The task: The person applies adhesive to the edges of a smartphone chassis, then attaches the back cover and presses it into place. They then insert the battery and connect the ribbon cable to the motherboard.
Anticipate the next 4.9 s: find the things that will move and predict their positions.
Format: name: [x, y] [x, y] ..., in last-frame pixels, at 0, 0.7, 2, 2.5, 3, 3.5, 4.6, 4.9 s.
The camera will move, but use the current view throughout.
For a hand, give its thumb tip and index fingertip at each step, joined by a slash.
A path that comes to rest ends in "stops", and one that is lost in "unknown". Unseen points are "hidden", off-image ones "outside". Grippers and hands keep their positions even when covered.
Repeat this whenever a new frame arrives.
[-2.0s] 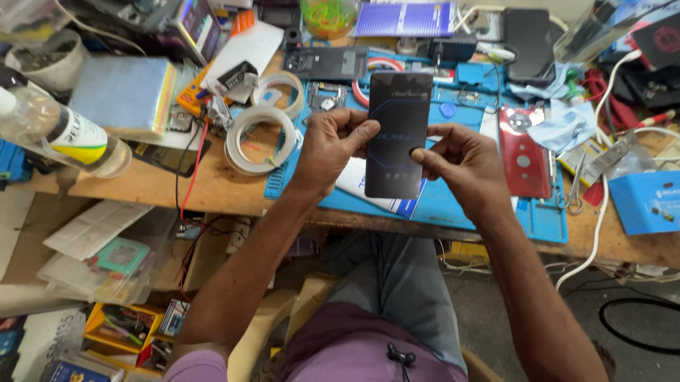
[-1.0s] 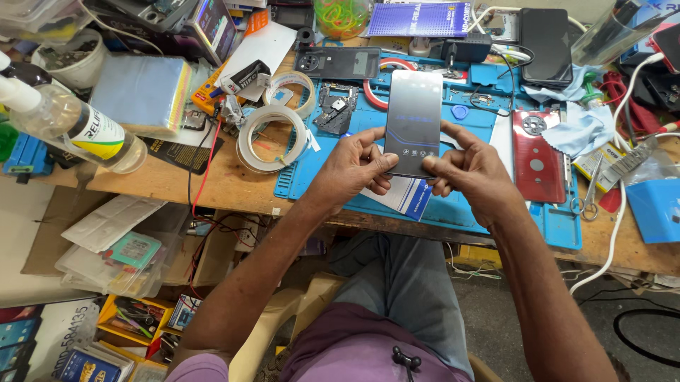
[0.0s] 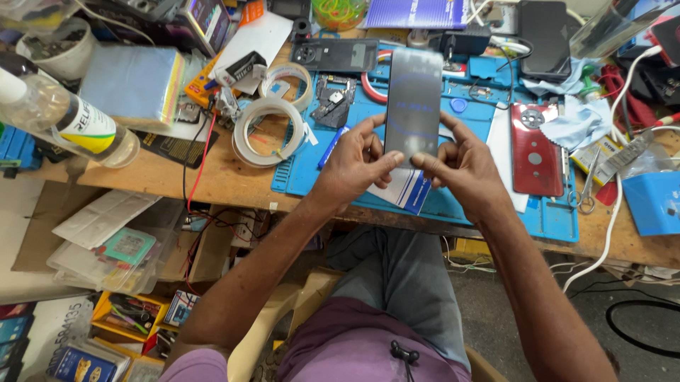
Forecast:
open smartphone chassis: [413, 108] [376, 167] [400, 178] [396, 171] [399, 173] [402, 180] [397, 192] [389, 198]
left hand: [402, 157]/[397, 116] [338, 168]/[325, 134] [375, 189]/[383, 156] [383, 192]/[388, 156] [387, 193]/[390, 157] [384, 193]/[390, 157] [399, 208]/[391, 164] [284, 170]/[284, 153]
right hand: [415, 160]/[435, 112] [415, 218]/[401, 179] [403, 164]/[409, 152] [408, 170]/[405, 156] [414, 173]/[406, 156] [442, 185]/[438, 155] [427, 215]/[410, 178] [428, 215]/[411, 181]

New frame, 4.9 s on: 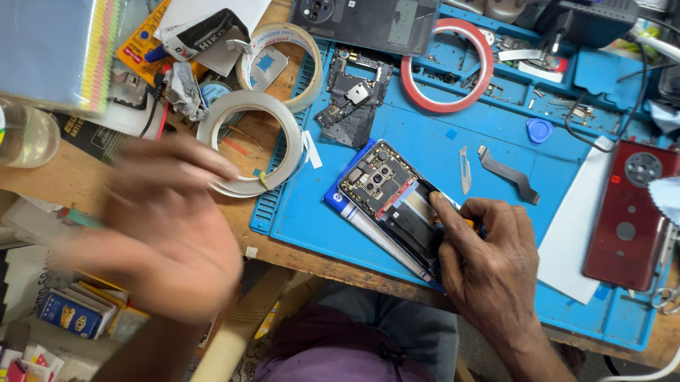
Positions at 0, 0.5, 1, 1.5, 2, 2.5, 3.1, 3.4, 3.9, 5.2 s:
open smartphone chassis: [405, 210] [412, 225] [421, 276] [420, 225] [413, 202] [417, 184] [428, 184] stops
left hand: [268, 219]/[269, 190] [410, 326]/[420, 267] [395, 278]/[385, 262] [416, 247]/[417, 200] [376, 192]/[393, 152] [398, 217]/[407, 190] [412, 225]/[419, 195] [413, 223]/[421, 193] [411, 222]/[420, 194] [410, 209]/[420, 178]
right hand: [448, 238]/[437, 197] [430, 273]/[438, 241] [467, 309]/[467, 287] [443, 255]/[446, 236] [418, 240]/[443, 186] [427, 177]/[426, 154] [443, 183]/[433, 159] [444, 182]/[433, 160] [444, 182]/[435, 161] [468, 174]/[454, 146]

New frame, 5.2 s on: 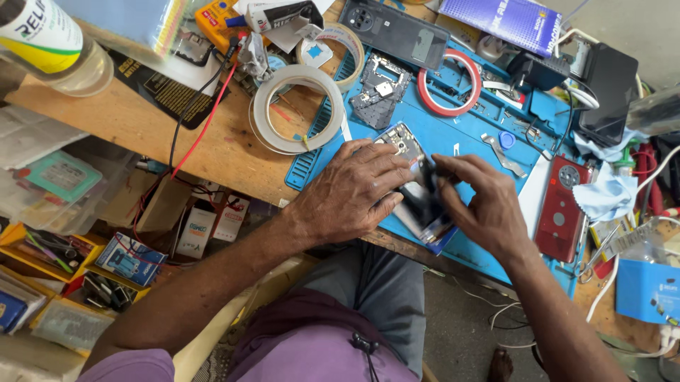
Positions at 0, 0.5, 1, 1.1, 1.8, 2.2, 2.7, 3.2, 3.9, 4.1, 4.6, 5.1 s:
light blue cleaning cloth: [606, 196] [606, 196] [606, 196] [606, 196] [606, 196] [606, 196] [606, 196] [606, 196] [571, 184] [565, 182] [574, 185] [574, 185]
left hand: [400, 200]/[410, 175] [398, 195]/[405, 173] [398, 196]/[405, 176] [398, 198]/[405, 178] [392, 190]/[403, 169] [392, 196]/[406, 177] [399, 206]/[410, 175] [391, 199]/[407, 167] [391, 204]/[410, 171] [388, 198]/[401, 165] [391, 266]/[425, 213] [395, 277]/[426, 235]
right hand: [444, 180]/[435, 156] [427, 180]/[415, 164] [432, 192]/[413, 169] [433, 194]/[413, 171] [435, 176]/[422, 157] [425, 176]/[412, 162] [437, 185]/[420, 169] [420, 210]/[409, 173] [556, 170]/[566, 154] [564, 182]/[573, 168] [634, 173]/[642, 158] [553, 222]/[599, 182]

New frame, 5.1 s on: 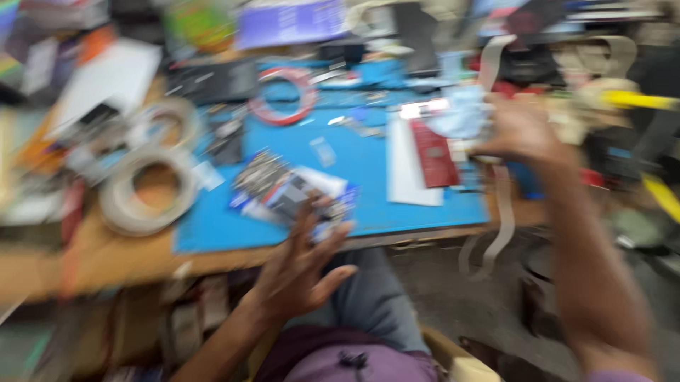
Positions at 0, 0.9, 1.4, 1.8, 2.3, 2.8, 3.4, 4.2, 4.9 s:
yellow and white phone battery: hidden hidden [435, 138] [309, 170] [308, 174] [312, 184] [303, 202] [291, 208] [285, 212]
light blue cleaning cloth: [461, 115] [436, 91] [410, 91] stops
left hand: [354, 275]/[349, 224] [368, 295]/[390, 248] [353, 287]/[366, 237] [357, 269]/[367, 212] [364, 290]/[373, 232] [365, 293]/[375, 234] [366, 296]/[376, 239] [358, 297]/[364, 237] [355, 293]/[356, 232]
right hand: [471, 150]/[486, 99] [479, 107]/[494, 54] [448, 133]/[454, 101] [328, 152]/[324, 155] [327, 158]/[332, 159] [339, 164]/[338, 167] [320, 182]/[333, 178] [343, 190]/[336, 178] [341, 205]/[335, 187]

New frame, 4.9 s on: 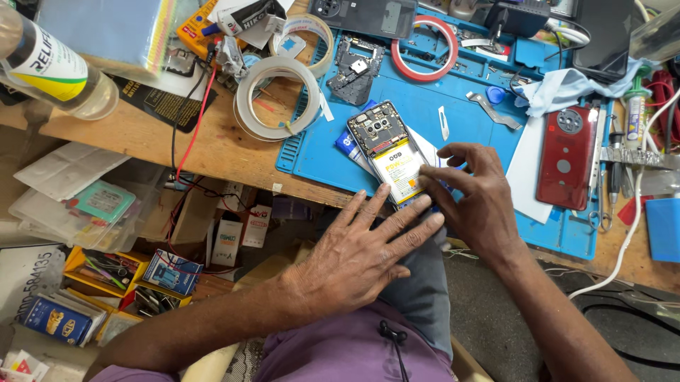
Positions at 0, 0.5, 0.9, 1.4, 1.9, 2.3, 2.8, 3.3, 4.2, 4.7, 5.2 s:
open smartphone chassis: [392, 157] [399, 160] [402, 160] [409, 150] [414, 153] [412, 153] [415, 153] [415, 153] [419, 159] [411, 153] [405, 155]
yellow and white phone battery: [402, 170] [415, 161] stops
flat blue and white box: [390, 161] [390, 161] [390, 161] [399, 159] [394, 147] [401, 159] stops
left hand: [408, 272]/[435, 216] [382, 224]/[394, 180] [359, 161]/[373, 119] [371, 168]/[385, 137] [381, 194]/[399, 160] [382, 199]/[410, 168] [377, 193]/[410, 168] [368, 197]/[404, 168] [369, 184]/[400, 162] [356, 167]/[389, 143] [372, 188]/[394, 153]
right hand: [423, 184]/[424, 165] [415, 209]/[435, 162] [411, 240]/[466, 157] [418, 214]/[419, 183] [416, 204]/[415, 174] [415, 209]/[418, 173] [426, 209]/[418, 174] [419, 209]/[414, 173] [495, 186]/[499, 178] [468, 192]/[469, 160] [423, 192]/[416, 162]

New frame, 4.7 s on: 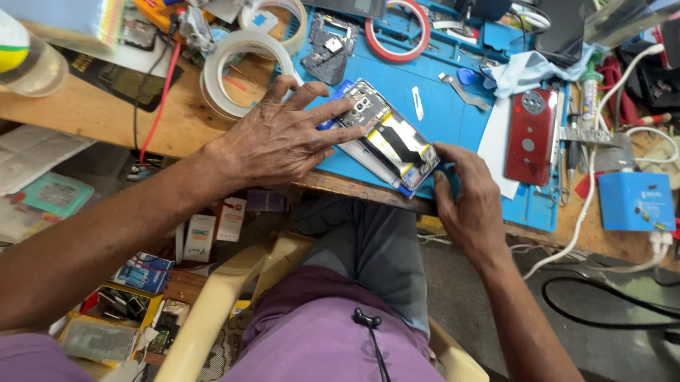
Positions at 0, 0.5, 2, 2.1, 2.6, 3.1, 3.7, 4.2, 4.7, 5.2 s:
open smartphone chassis: [387, 134] [384, 136] [389, 136] [387, 138] [387, 139] [377, 143] [380, 138] [371, 141] [374, 143] [375, 146]
black ribbon cable: [464, 93] [464, 93] [464, 93] [464, 93] [459, 88] [450, 99] [446, 116] [426, 142] [390, 150] [388, 154]
left hand: [332, 151]/[365, 126] [349, 173]/[370, 137] [371, 187]/[379, 147] [367, 184]/[378, 145] [356, 176]/[367, 128] [342, 171]/[344, 126] [381, 187]/[387, 148] [375, 197]/[375, 155] [356, 154]/[358, 122] [345, 145]/[356, 118]
right hand: [441, 174]/[442, 143] [399, 175]/[391, 145] [400, 161]/[380, 139] [405, 151]/[384, 130] [451, 92]/[453, 81] [473, 112]/[477, 100] [454, 149]/[450, 141] [428, 161]/[423, 152] [406, 165]/[398, 155] [409, 167]/[398, 159]

